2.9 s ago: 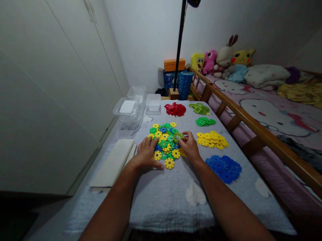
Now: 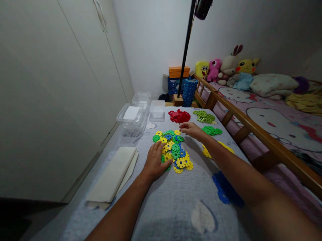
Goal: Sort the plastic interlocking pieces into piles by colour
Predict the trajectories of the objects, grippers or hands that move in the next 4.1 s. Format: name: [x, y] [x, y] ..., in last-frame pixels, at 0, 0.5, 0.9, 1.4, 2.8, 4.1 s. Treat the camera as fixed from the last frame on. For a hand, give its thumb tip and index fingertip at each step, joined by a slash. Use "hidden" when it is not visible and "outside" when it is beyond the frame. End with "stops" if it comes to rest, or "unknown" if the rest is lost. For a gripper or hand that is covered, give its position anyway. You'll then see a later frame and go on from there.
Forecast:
light green plastic flower piece: hidden hidden [173, 140] [173, 141] [211, 118] hidden
left hand: [170, 159]/[166, 144] [166, 154]/[158, 139] [166, 155]/[159, 139] [163, 151]/[158, 140] [163, 152]/[161, 143] [154, 147]/[157, 141]
right hand: [181, 131]/[180, 129] [172, 140]/[167, 135] [175, 142]/[173, 140] [177, 145]/[172, 137] [210, 118]/[211, 117] [171, 160]/[170, 156]

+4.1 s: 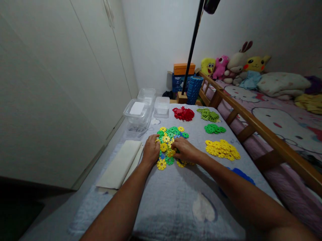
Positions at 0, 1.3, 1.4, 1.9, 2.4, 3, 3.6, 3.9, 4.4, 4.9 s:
left hand: [158, 141]/[161, 136] [164, 146]/[164, 138] [164, 146]/[164, 138] [165, 147]/[166, 139] [161, 143]/[162, 136] [167, 145]/[162, 134] [172, 153]/[170, 139] [171, 154]/[166, 139] [176, 161]/[174, 142] [168, 150]/[166, 139]

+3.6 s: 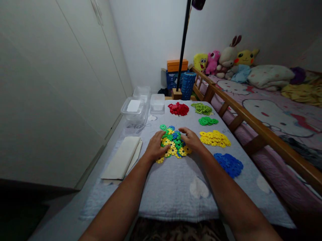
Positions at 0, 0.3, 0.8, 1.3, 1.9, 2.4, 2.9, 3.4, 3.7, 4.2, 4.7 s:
yellow plastic flower piece: hidden hidden [183, 145] [183, 144] [196, 136] [216, 137] [215, 137] hidden hidden hidden hidden
yellow plastic flower piece: hidden hidden hidden hidden [180, 144] [180, 144] [180, 144] [180, 144] [181, 144] [224, 136] [221, 139]
left hand: [169, 145]/[167, 133] [169, 146]/[164, 133] [174, 152]/[170, 135] [166, 143]/[163, 134] stops
right hand: [180, 137]/[176, 130] [182, 151]/[180, 138] [185, 142]/[182, 138] [183, 146]/[182, 143] [198, 135]/[198, 135] [219, 139]/[216, 138] [216, 139]/[213, 138] [185, 146]/[183, 141] [182, 146]/[181, 143] [226, 135]/[225, 134] [224, 138]/[222, 138]

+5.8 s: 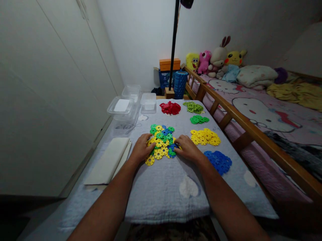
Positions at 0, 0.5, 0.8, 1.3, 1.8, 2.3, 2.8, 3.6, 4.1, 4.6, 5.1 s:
blue plastic flower piece: [175, 147] [182, 142] [207, 143] [220, 155] hidden hidden hidden hidden hidden hidden hidden
yellow plastic flower piece: [179, 148] [179, 148] [179, 148] [179, 148] [179, 148] [180, 148] [206, 135] hidden hidden hidden hidden
green plastic flower piece: [172, 153] [172, 153] [172, 153] [172, 153] [172, 153] [172, 153] [172, 153] [172, 152] [174, 150] [201, 120] [208, 122]
right hand: [175, 150]/[174, 146] [185, 141]/[184, 141] [208, 141]/[208, 141] [222, 155]/[219, 156] [204, 148]/[201, 147] [183, 148]/[181, 147] [207, 134]/[204, 134] [173, 156]/[174, 150] [177, 152]/[175, 150] [199, 122]/[200, 120] [209, 122]/[209, 121]

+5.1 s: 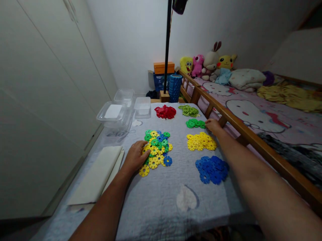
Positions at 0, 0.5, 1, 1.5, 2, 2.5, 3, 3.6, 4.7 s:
green plastic flower piece: hidden hidden [156, 138] [173, 130] [201, 124] [202, 124] [202, 124] hidden hidden
left hand: [149, 150]/[149, 144] [149, 150]/[149, 144] [154, 154]/[148, 139] [157, 165]/[150, 140] [159, 167]/[153, 143] [158, 159]/[152, 143] [157, 157]/[152, 143] [157, 164]/[151, 143] [154, 155]/[151, 142]
right hand: [204, 126]/[205, 124] [195, 125]/[194, 124] [154, 144]/[153, 137] [174, 130]/[174, 130] [201, 125]/[202, 124] [205, 129]/[201, 129] [205, 134]/[200, 135] [181, 134]/[178, 135] unknown

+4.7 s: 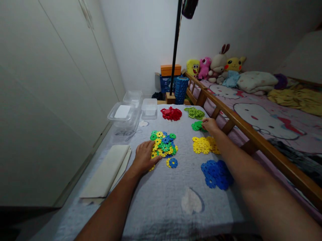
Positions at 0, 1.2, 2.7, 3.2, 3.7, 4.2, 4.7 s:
green plastic flower piece: [173, 137] [173, 136] [207, 126] hidden hidden hidden hidden
blue plastic flower piece: [168, 140] [168, 140] [168, 140] [168, 140] [171, 138] [210, 148] [205, 163]

